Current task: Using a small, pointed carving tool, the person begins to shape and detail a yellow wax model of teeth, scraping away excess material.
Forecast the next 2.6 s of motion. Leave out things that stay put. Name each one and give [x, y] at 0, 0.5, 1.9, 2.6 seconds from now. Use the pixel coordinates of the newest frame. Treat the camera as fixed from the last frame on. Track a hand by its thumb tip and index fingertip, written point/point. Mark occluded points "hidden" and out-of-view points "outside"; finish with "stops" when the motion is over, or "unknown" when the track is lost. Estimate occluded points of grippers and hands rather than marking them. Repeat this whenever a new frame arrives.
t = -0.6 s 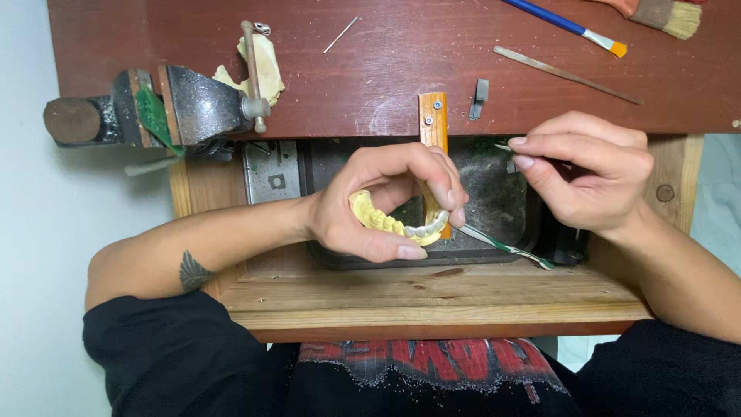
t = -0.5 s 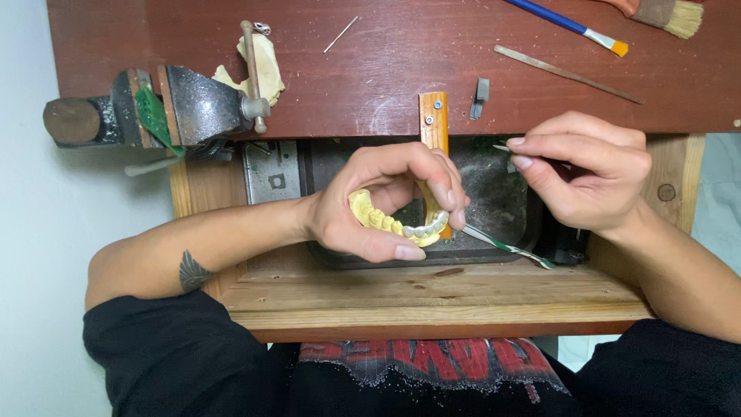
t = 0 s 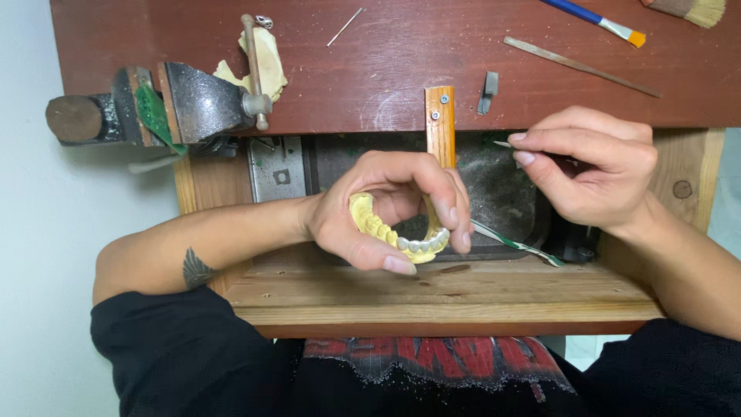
yellow dental model with silver teeth: [396, 237] [434, 189] [442, 193] [442, 192]
left hand: [410, 269]/[448, 222] [467, 196]/[469, 158] [462, 192]/[461, 166] [460, 194]/[460, 167]
right hand: [517, 146]/[515, 141] [501, 184]/[491, 178] [490, 192]/[475, 182] [486, 190]/[474, 181]

